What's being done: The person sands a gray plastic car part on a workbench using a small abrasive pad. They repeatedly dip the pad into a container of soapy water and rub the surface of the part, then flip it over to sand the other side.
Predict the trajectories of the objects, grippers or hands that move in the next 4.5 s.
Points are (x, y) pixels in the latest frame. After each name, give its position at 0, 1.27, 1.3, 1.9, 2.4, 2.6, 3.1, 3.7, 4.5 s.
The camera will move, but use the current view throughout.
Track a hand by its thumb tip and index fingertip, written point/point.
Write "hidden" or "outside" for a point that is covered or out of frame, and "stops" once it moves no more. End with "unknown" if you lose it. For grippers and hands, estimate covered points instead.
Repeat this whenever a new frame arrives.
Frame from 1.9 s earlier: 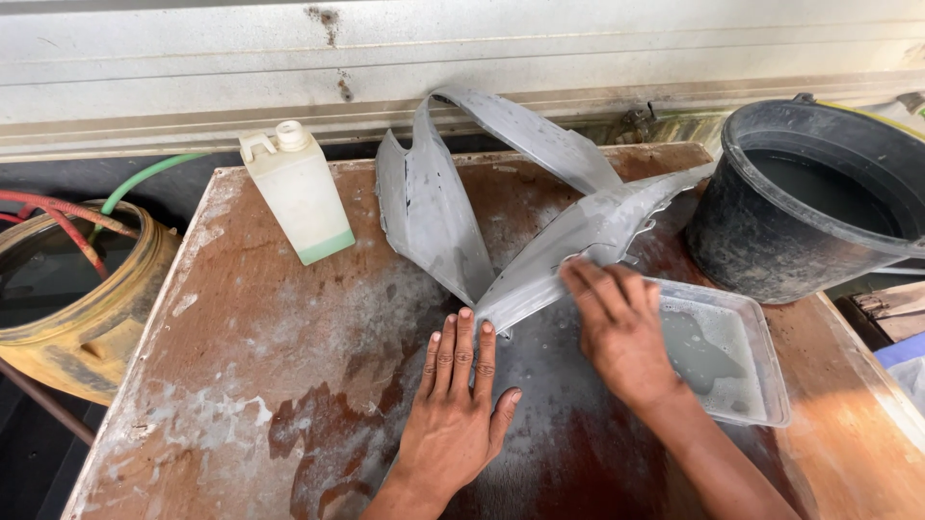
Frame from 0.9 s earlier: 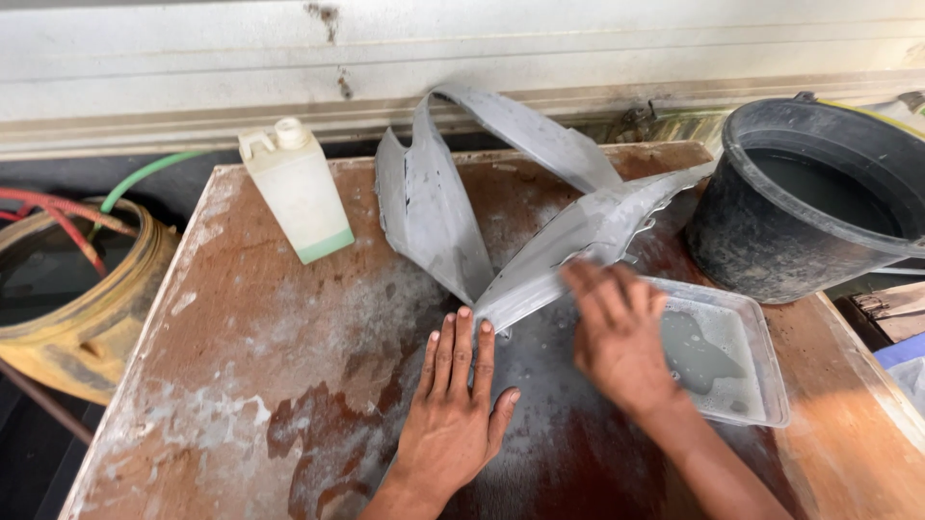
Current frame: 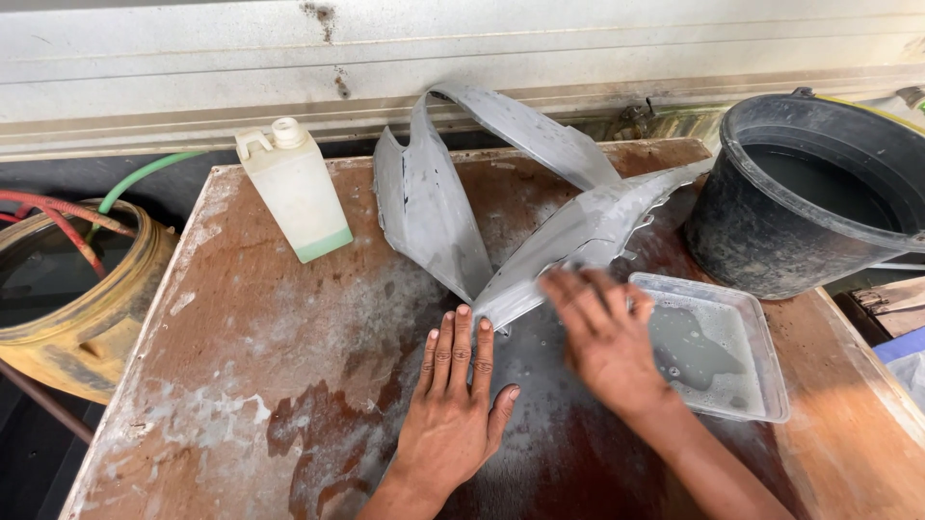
small abrasive pad: (551, 272) (544, 274) (528, 288) (582, 250) (540, 288) (578, 265) (578, 263) (534, 294) (529, 298)
right hand: (582, 317)/(539, 276) (573, 333)/(535, 285) (567, 341)/(518, 299) (600, 297)/(576, 250) (559, 333)/(529, 297) (597, 306)/(570, 268) (596, 314)/(569, 267) (557, 337)/(527, 302) (550, 340)/(522, 307)

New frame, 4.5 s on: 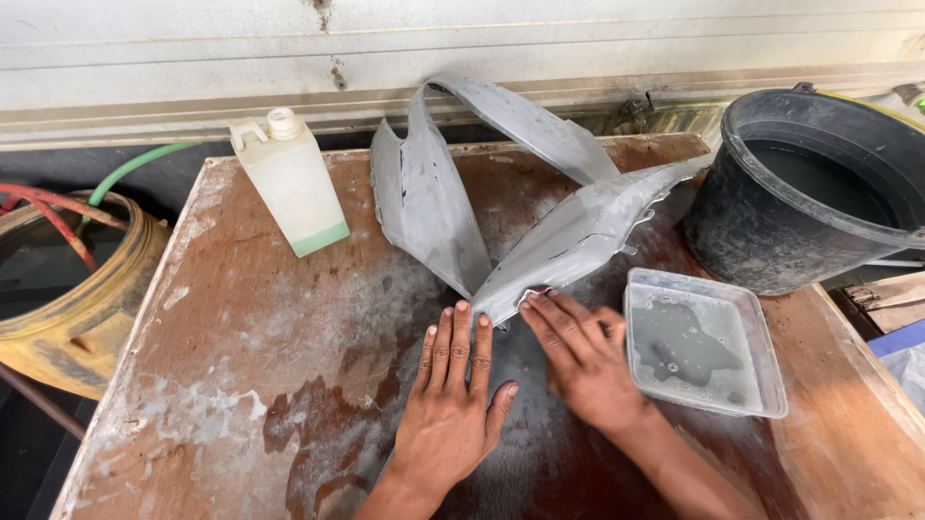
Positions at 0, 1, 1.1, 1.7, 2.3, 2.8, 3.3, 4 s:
small abrasive pad: (529, 296) (575, 259) (536, 287) (565, 260) (519, 297) (516, 299) (564, 258) (529, 291)
right hand: (549, 338)/(522, 305) (590, 318)/(568, 264) (549, 351)/(529, 298) (593, 313)/(558, 264) (537, 358)/(512, 310) (550, 346)/(509, 313) (591, 310)/(555, 265) (557, 337)/(519, 301)

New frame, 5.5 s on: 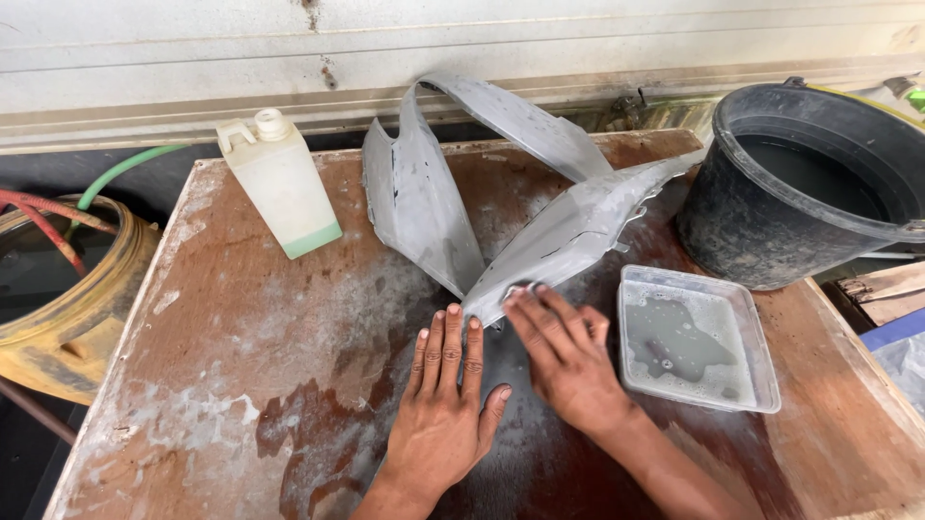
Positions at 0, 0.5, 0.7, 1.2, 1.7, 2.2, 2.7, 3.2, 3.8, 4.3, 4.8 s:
small abrasive pad: (515, 293) (524, 284) (576, 256) (516, 294) (539, 289) (588, 259) (569, 270) (521, 302) (587, 255) stops
right hand: (531, 344)/(509, 303) (543, 340)/(510, 297) (583, 312)/(562, 260) (524, 348)/(503, 308) (559, 343)/(522, 301) (599, 314)/(579, 262) (572, 336)/(549, 283) (534, 364)/(507, 315) (601, 317)/(580, 265) (599, 318)/(582, 263) (594, 322)/(580, 265)

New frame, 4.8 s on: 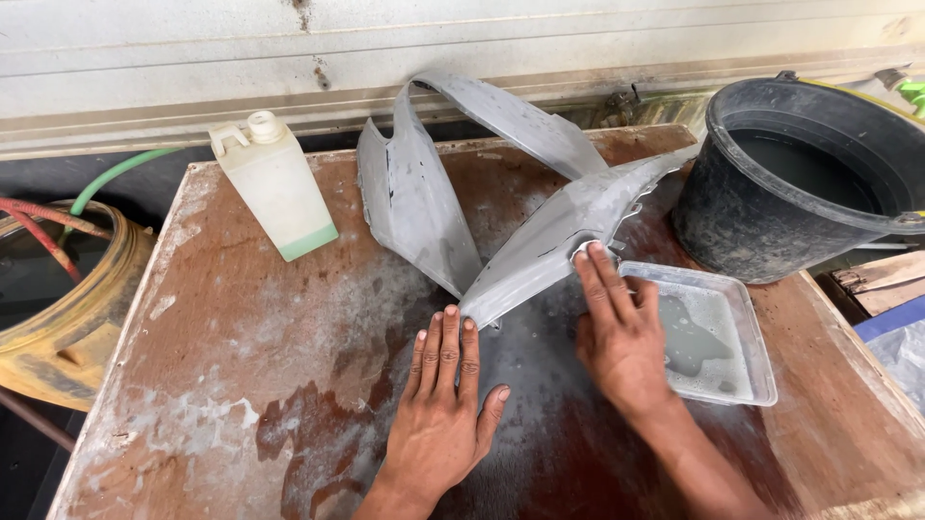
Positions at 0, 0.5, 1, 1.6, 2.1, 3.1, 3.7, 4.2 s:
small abrasive pad: (587, 248) (561, 257) (526, 287) (581, 238) (534, 276) hidden hidden (561, 251)
left hand: (506, 389)/(467, 324) (503, 389)/(465, 323) (504, 387)/(465, 321) (504, 386)/(465, 321) (503, 389)/(465, 323) (495, 352)/(469, 289) (470, 357)/(451, 292) (449, 368)/(461, 293)
right hand: (590, 318)/(575, 261) (565, 331)/(550, 272) (543, 342)/(522, 294) (583, 308)/(568, 250) (554, 328)/(528, 282) (663, 328)/(677, 329) (617, 268)/(602, 237) (563, 267)/(562, 244)

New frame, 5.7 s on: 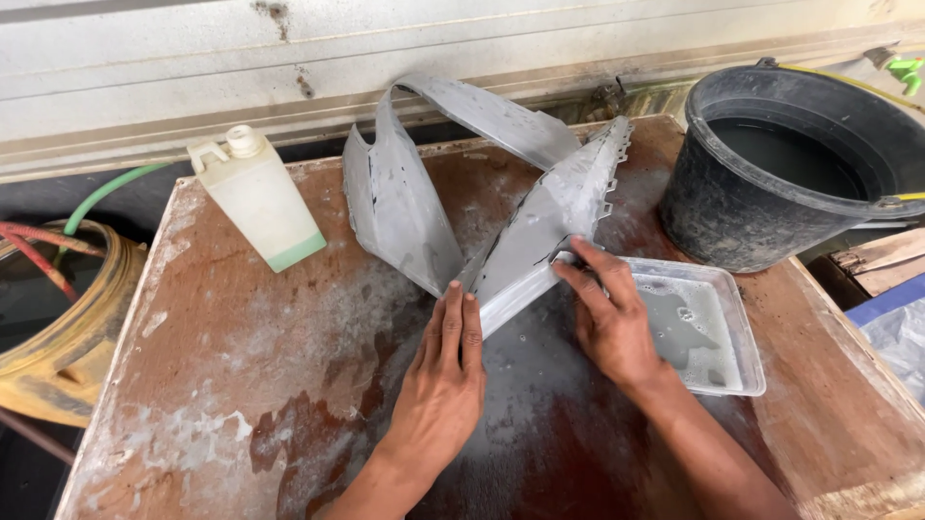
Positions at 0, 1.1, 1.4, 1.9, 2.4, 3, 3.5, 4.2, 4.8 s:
small abrasive pad: (564, 256) (549, 257) (549, 254) (522, 281) (548, 258) (524, 281) (550, 261) (544, 263) (532, 268)
right hand: (581, 298)/(553, 267) (564, 311)/(538, 264) (563, 309)/(534, 266) (551, 318)/(521, 283) (569, 301)/(537, 270) (551, 317)/(521, 284) (559, 302)/(540, 272) (568, 311)/(538, 271) (553, 318)/(520, 280)

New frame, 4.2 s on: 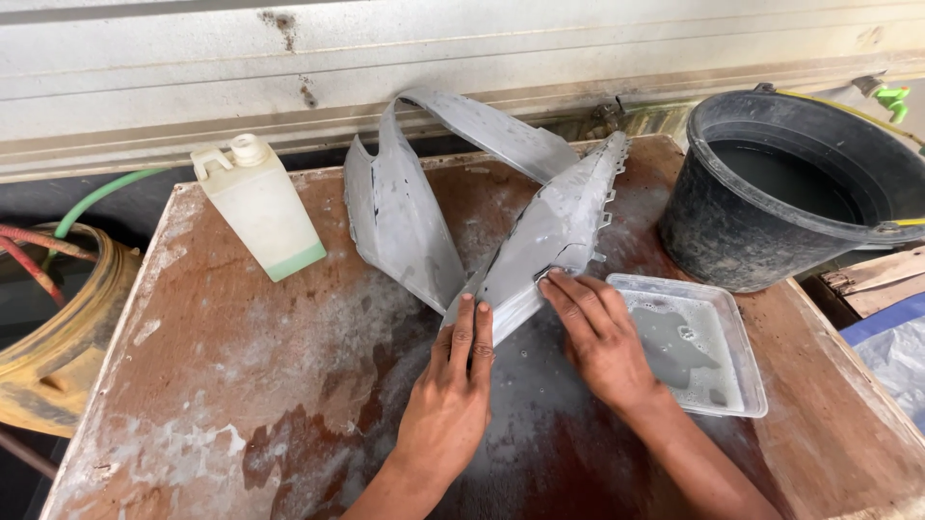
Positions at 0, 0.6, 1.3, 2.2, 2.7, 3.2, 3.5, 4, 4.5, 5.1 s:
small abrasive pad: (546, 276) (534, 281) (526, 289) (536, 283) (510, 302) (552, 265) (537, 279) (540, 273) (504, 305) (546, 267)
right hand: (570, 324)/(540, 284) (555, 332)/(523, 293) (555, 327)/(522, 295) (562, 326)/(528, 288) (543, 346)/(514, 304) (563, 315)/(545, 270) (557, 327)/(529, 290) (550, 324)/(532, 285) (532, 344)/(505, 309) (556, 317)/(537, 276)

